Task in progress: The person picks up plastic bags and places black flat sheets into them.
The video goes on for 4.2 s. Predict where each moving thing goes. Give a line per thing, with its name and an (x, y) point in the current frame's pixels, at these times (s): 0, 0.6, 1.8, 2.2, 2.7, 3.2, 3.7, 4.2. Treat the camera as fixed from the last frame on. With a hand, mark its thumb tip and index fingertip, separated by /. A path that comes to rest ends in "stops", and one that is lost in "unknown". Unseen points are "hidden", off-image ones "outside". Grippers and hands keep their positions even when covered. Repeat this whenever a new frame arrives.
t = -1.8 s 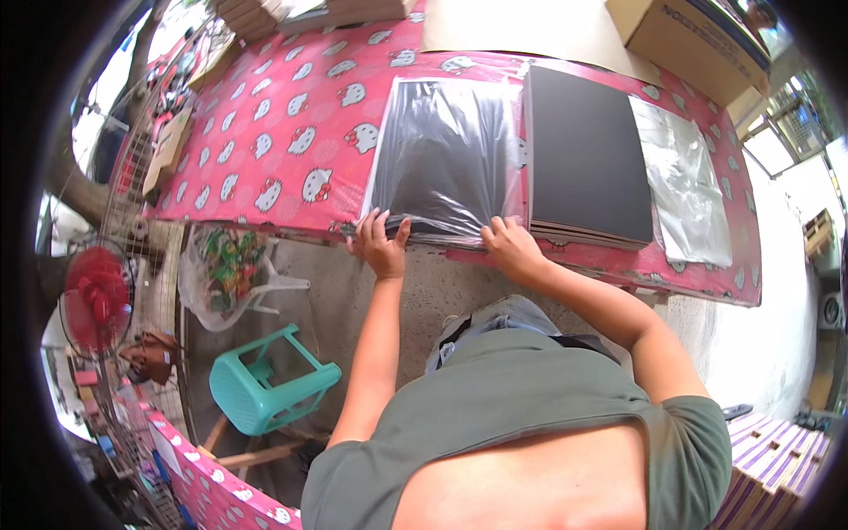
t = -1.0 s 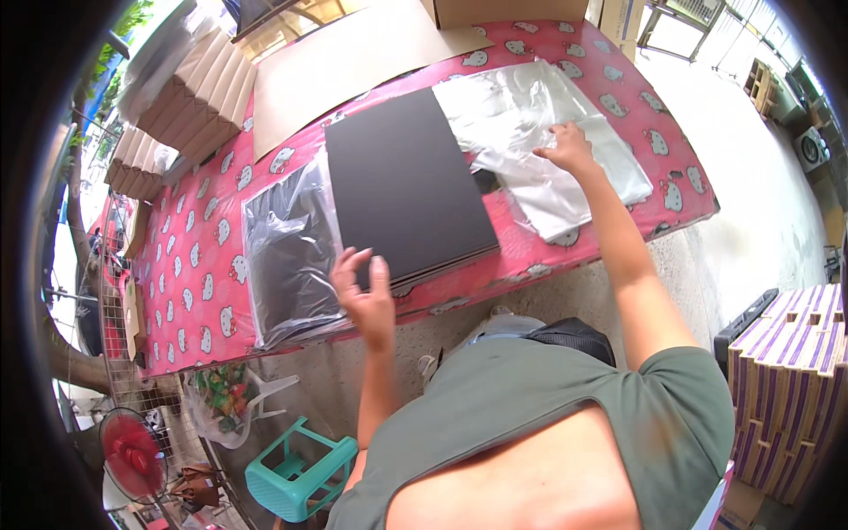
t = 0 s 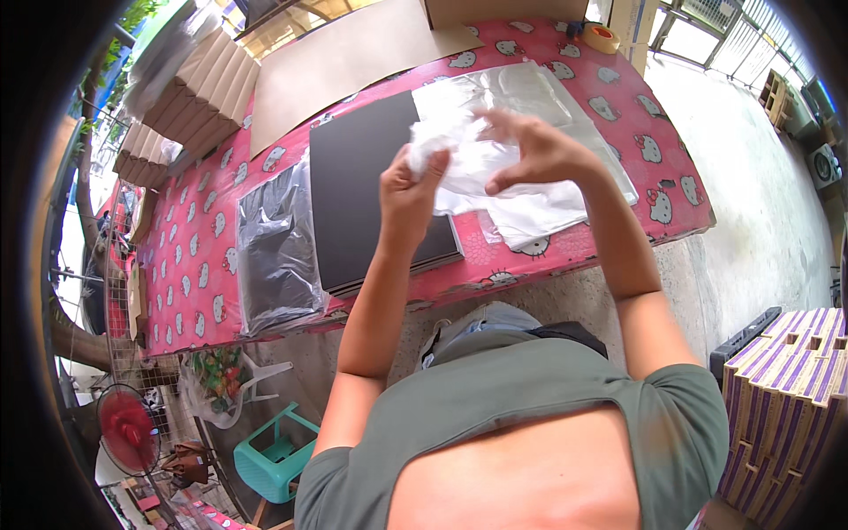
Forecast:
clear plastic bag: (470, 162) (315, 217) (319, 270) (307, 284) (366, 300) (389, 326) (373, 309) (365, 333)
left hand: (440, 148)/(446, 145) (308, 212)/(243, 202) (255, 227)/(266, 228) (243, 235)/(258, 238) (302, 264)/(310, 262) (331, 299)/(334, 297) (295, 280)/(304, 273) (324, 338)/(342, 338)
right hand: (489, 177)/(481, 127) (383, 146)/(378, 138) (348, 176)/(352, 173) (371, 189)/(371, 187) (447, 196)/(444, 195) (468, 217)/(466, 220) (448, 221)/(453, 215) (455, 306)/(450, 302)

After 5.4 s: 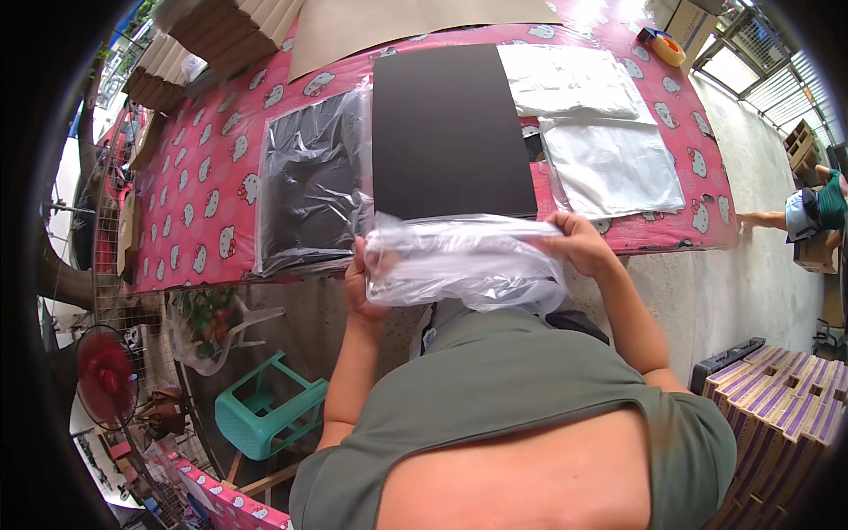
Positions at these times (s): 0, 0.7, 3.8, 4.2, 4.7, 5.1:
clear plastic bag: (464, 262) (466, 240) (452, 185) (461, 203) (409, 174) (303, 173)
black sheet with white back: (448, 132) (448, 132) (451, 178) (457, 194) (407, 167) (302, 170)
clear plastic bag: hidden hidden (507, 277) (510, 299) (472, 253) (349, 227)
left hand: (361, 235)/(381, 238) (384, 238)/(376, 239) (390, 268)/(380, 271) (393, 317)/(388, 312) (345, 253)/(345, 251) (240, 233)/(244, 234)
right hand: (544, 239)/(542, 230) (534, 218)/(538, 205) (565, 259)/(558, 236) (590, 285)/(583, 276) (528, 269)/(510, 259) (367, 236)/(363, 232)

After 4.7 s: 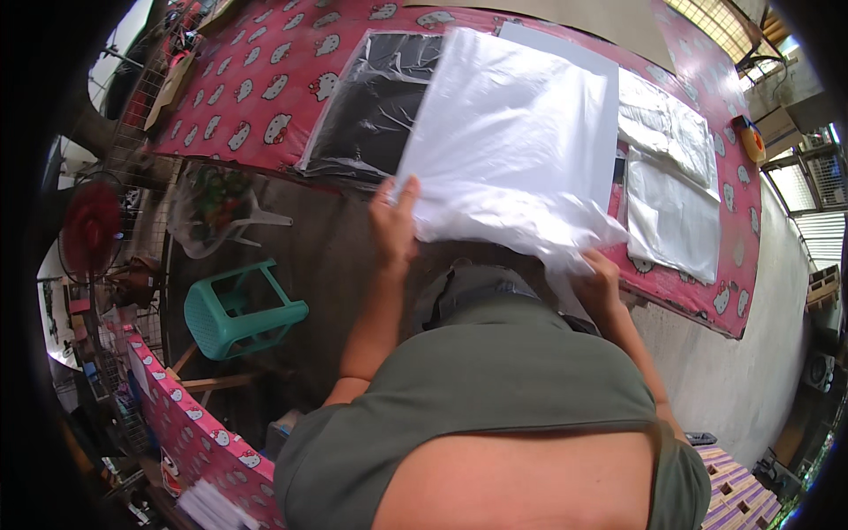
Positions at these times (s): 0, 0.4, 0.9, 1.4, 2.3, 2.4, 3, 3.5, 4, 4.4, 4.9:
clear plastic bag: (510, 132) (395, 86) (392, 101) stops
black sheet with white back: (510, 126) (395, 84) (392, 101) stops
clear plastic bag: (537, 232) (421, 157) (362, 169) (455, 165) (490, 202) (479, 212) (391, 246) (442, 219) (439, 233) (419, 222) (404, 261)
left hand: (412, 178)/(410, 177) (298, 119)/(299, 122) (322, 143)/(312, 105) (387, 131)/(356, 44) (425, 164)/(425, 128) (417, 166)/(419, 134) (306, 253)/(313, 235) (92, 426)/(92, 439) (377, 227)/(318, 207) (321, 262)/(319, 239) (343, 255)/(343, 244)
right hand: (576, 270)/(565, 253) (436, 172)/(433, 168) (389, 160)/(384, 98) (514, 231)/(523, 169) (493, 126)/(496, 128) (487, 125)/(491, 131) (364, 193)/(362, 189) (383, 192)/(381, 189) (371, 175)/(360, 171) (367, 189)/(361, 188) (369, 241)/(364, 241)

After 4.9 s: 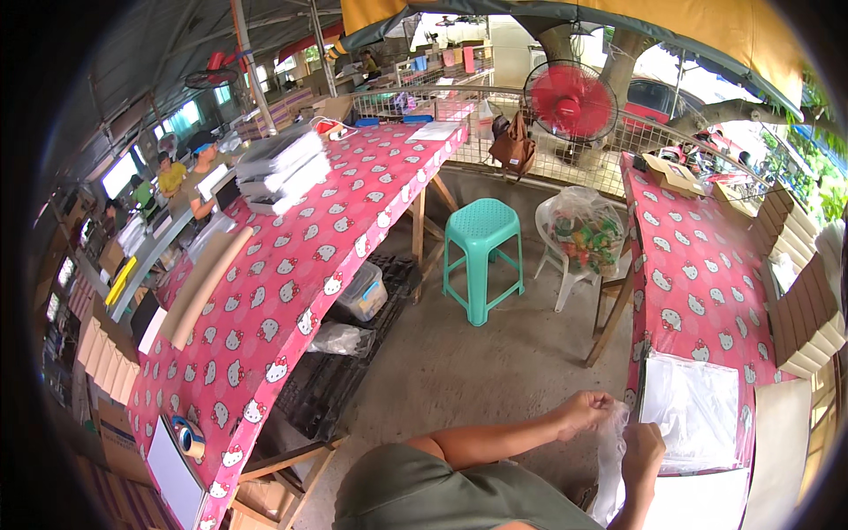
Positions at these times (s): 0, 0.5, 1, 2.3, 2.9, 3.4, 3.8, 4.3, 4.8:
clear plastic bag: (611, 457) (629, 472) (645, 486) outside outside outside outside hidden hidden
black sheet with white back: (696, 503) (696, 503) (696, 503) (696, 503) (696, 503) (691, 529) outside outside (769, 509)
left hand: (613, 410)/(617, 408) (611, 465)/(614, 462) (624, 448)/(619, 455) (675, 424)/(678, 452) (617, 504)/(613, 497) (652, 468)/(649, 466) (639, 475)/(635, 470) (727, 441)/(740, 444) (752, 455)/(751, 456)
right hand: (631, 433)/(632, 430) (674, 454)/(669, 458) (659, 509)/(661, 499) outside outside outside outside unknown

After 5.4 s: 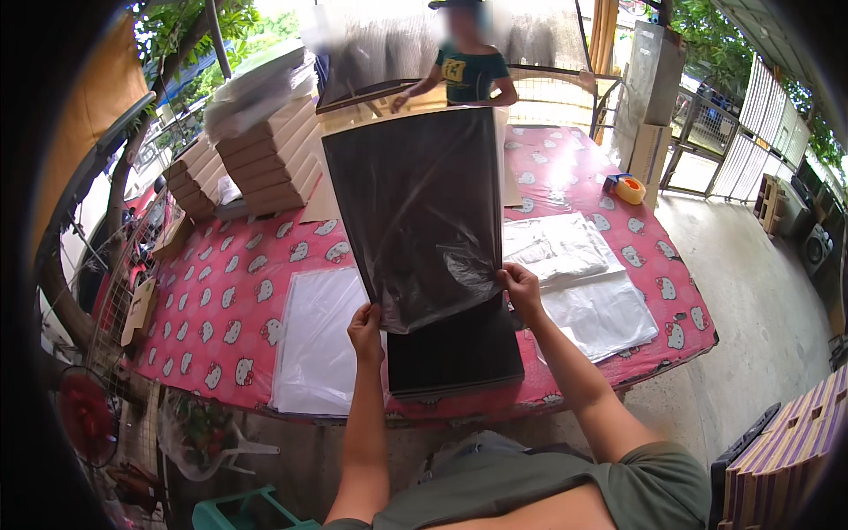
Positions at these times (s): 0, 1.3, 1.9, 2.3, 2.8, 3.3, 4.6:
clear plastic bag: (424, 232) (379, 315) (326, 337) (348, 334) (458, 330) stops
black sheet with white back: (421, 215) (370, 319) (326, 337) (346, 334) (458, 330) stops
left hand: (377, 307)/(373, 299) (288, 411)/(288, 407) (280, 409)/(281, 402) (272, 414)/(275, 408) (291, 363)/(288, 358) (359, 324)/(357, 317) (514, 327)/(512, 319)
right hand: (499, 273)/(498, 267) (440, 396)/(430, 382) (387, 411)/(388, 407) (384, 431)/(376, 421) (565, 357)/(570, 344) (661, 345)/(668, 333) unknown

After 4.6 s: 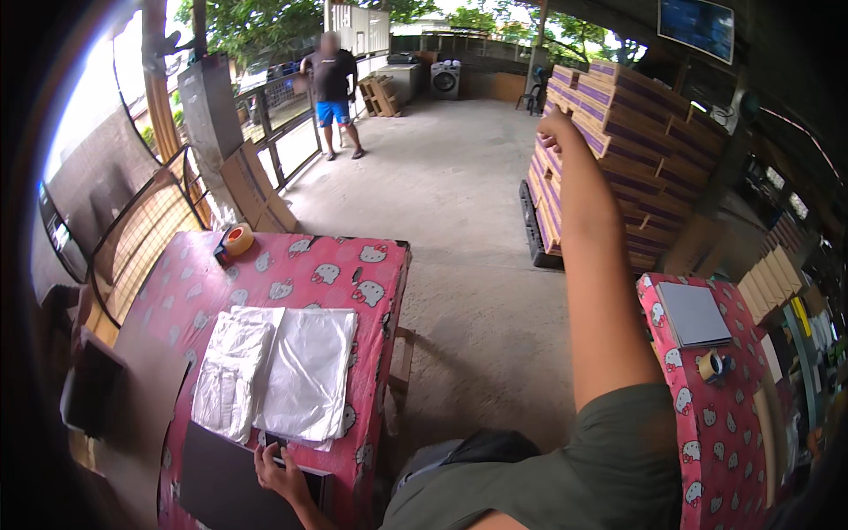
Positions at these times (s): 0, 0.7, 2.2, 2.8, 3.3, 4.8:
clear plastic bag: (309, 374) (309, 374) (308, 371) (306, 369) (290, 411) (300, 509)
clear plastic bag: hidden hidden hidden hidden (292, 392) (416, 267)
left hand: (283, 451)/(275, 448) (290, 448)/(284, 447) (290, 449)/(286, 446) (326, 437)/(275, 414) (281, 432)/(271, 416) outside
right hand: (537, 129)/(553, 107) (489, 157)/(489, 159) (323, 408)/(320, 397) (309, 402)/(306, 402) (316, 380)/(307, 379) (349, 309)/(340, 303)

